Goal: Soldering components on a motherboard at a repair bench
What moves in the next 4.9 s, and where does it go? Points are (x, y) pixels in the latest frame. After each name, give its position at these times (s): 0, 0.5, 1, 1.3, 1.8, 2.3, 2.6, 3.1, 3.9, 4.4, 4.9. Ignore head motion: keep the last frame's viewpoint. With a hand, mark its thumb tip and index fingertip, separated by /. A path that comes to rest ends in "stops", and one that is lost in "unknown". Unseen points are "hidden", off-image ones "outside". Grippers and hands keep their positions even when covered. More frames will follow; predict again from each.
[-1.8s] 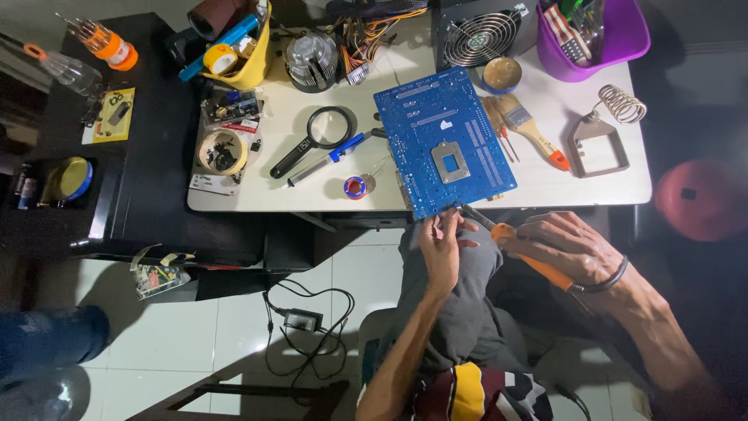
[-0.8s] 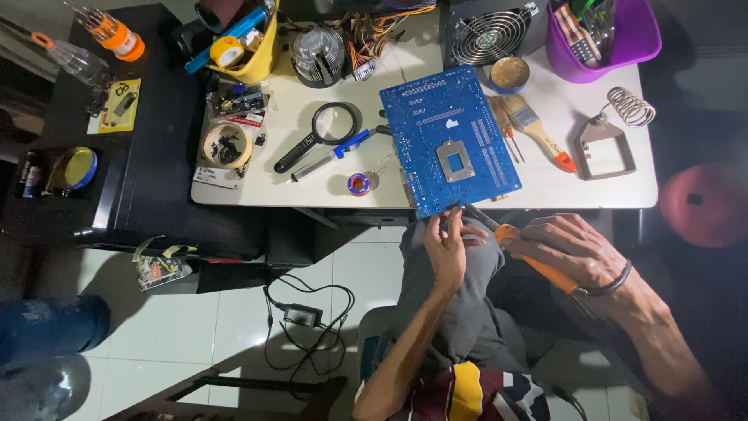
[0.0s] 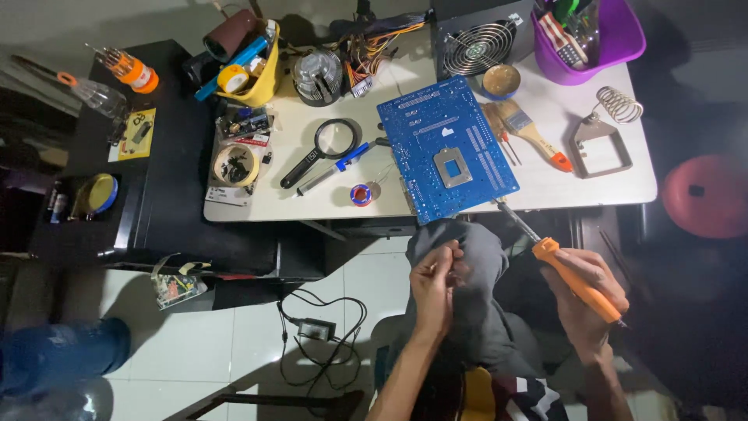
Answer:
orange-handled soldering iron: (553, 256) (561, 262) (556, 262) (553, 261) (544, 257) (542, 257) (548, 256) (548, 256) (528, 254) (517, 250) (525, 242)
left hand: (447, 250)/(457, 251) (446, 240)/(454, 258) (455, 239)/(462, 255) (452, 233)/(458, 250) (455, 224)/(461, 243) (444, 219)/(462, 239) (464, 230)/(458, 228) (464, 207)/(449, 189) (462, 206)/(451, 182) stops
right hand: (544, 267)/(557, 257) (556, 272)/(568, 261) (554, 274)/(564, 261) (549, 273)/(559, 261) (539, 269)/(547, 257) (536, 266)/(545, 255) (543, 265)/(552, 254) (543, 266)/(552, 253) (518, 266)/(527, 252) (511, 261)/(513, 250) (519, 252)/(524, 238)

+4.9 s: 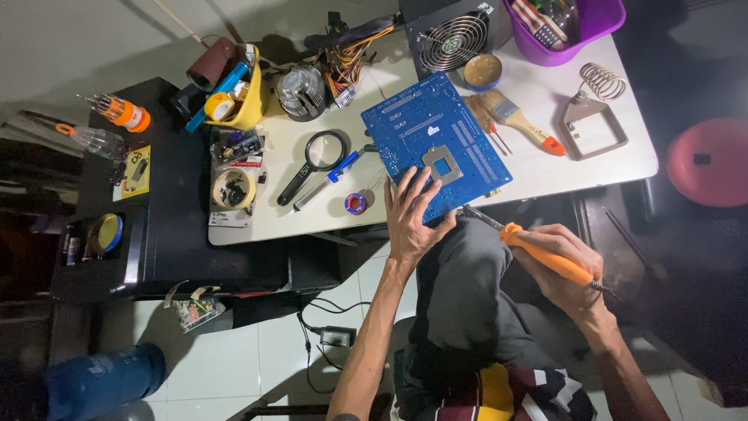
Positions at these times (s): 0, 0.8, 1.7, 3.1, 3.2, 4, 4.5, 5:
orange-handled soldering iron: (519, 240) (515, 240) (561, 233) (505, 249) stops
right hand: (514, 250)/(517, 235) (511, 248)/(513, 236) (552, 237)/(564, 228) (500, 259)/(505, 244) stops

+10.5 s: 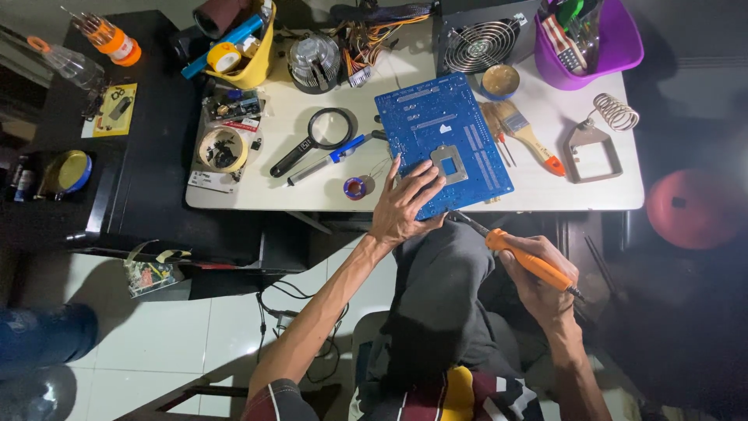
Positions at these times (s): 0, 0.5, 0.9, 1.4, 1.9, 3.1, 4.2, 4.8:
orange-handled soldering iron: (504, 244) (503, 245) (503, 245) (503, 244) (503, 244) (506, 249) (491, 255) (498, 255)
right hand: (503, 250)/(503, 239) (502, 250)/(503, 239) (502, 249)/(503, 238) (502, 249)/(503, 239) (503, 249)/(504, 237) (502, 255)/(507, 243) (486, 268)/(488, 255) (490, 268)/(495, 256)

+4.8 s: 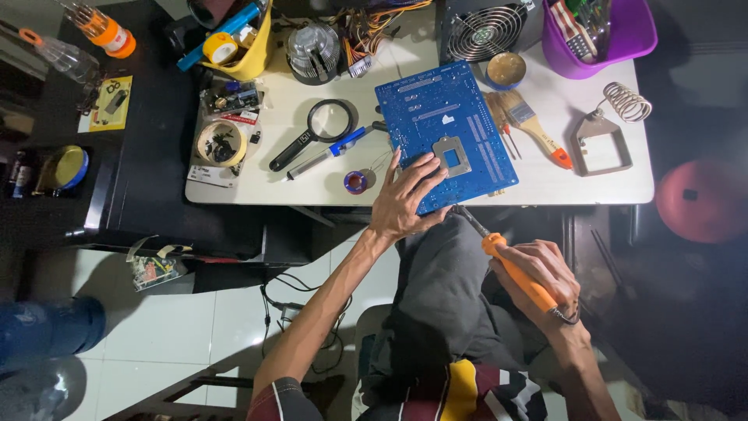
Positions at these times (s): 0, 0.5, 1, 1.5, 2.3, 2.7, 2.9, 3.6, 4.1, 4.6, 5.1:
orange-handled soldering iron: (499, 250) (495, 249) (493, 248) (492, 249) (494, 247) (494, 248) (493, 248) (544, 260) (549, 266) (545, 256) (525, 244)
left hand: (449, 203)/(448, 171) (450, 203)/(448, 170) (451, 203)/(448, 170) (450, 203)/(449, 171) (449, 203)/(449, 172) (450, 203)/(450, 172) (450, 203)/(449, 171) (448, 213)/(447, 173) (466, 267)/(461, 247) (449, 222)/(452, 211) (443, 212)/(450, 206)
right hand: (491, 264)/(496, 251) (489, 261)/(493, 247) (488, 263)/(491, 247) (486, 264)/(490, 249) (487, 262)/(492, 246) (486, 263)/(489, 247) (488, 264)/(490, 248) (541, 268)/(549, 260) (549, 276)/(557, 264) (545, 262)/(550, 250) (519, 248)/(523, 235)

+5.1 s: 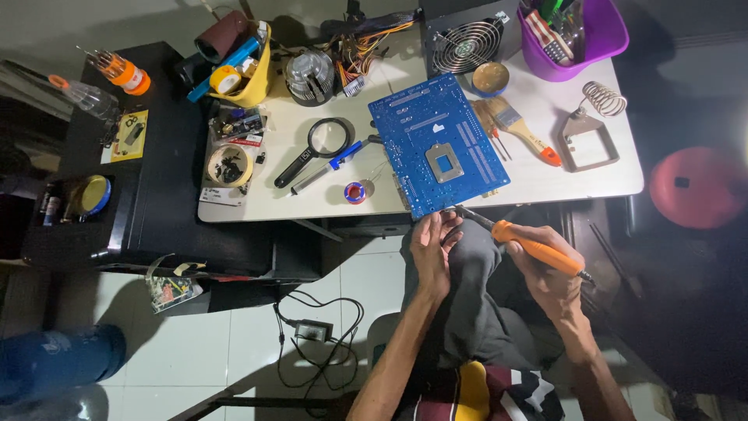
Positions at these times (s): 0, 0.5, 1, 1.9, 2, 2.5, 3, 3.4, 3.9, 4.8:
orange-handled soldering iron: (512, 235) (508, 232) (505, 231) (502, 227) (502, 227) (496, 229) (500, 229) (498, 229) (505, 221) (504, 222)
right hand: (507, 239)/(509, 227) (506, 236)/(506, 224) (502, 235)/(503, 223) (502, 234)/(501, 224) (501, 236)/(500, 224) (496, 243)/(495, 230) (499, 240)/(498, 226) (497, 239)/(496, 228) (506, 227)/(503, 212) (506, 230)/(503, 215)

